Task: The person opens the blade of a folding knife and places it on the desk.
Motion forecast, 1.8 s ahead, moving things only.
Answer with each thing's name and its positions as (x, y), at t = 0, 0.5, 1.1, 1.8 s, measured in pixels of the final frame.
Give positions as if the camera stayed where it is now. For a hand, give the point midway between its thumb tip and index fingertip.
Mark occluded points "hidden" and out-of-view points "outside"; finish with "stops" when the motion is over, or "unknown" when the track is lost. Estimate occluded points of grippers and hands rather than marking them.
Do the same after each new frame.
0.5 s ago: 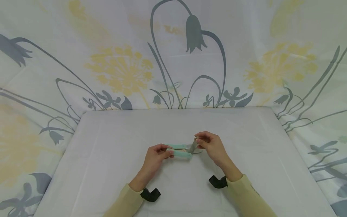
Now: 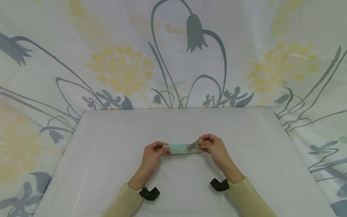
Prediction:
mint green folding knife: (183, 150) (182, 146) (182, 144) (182, 140)
left hand: (171, 146) (168, 143) (168, 142) (168, 139)

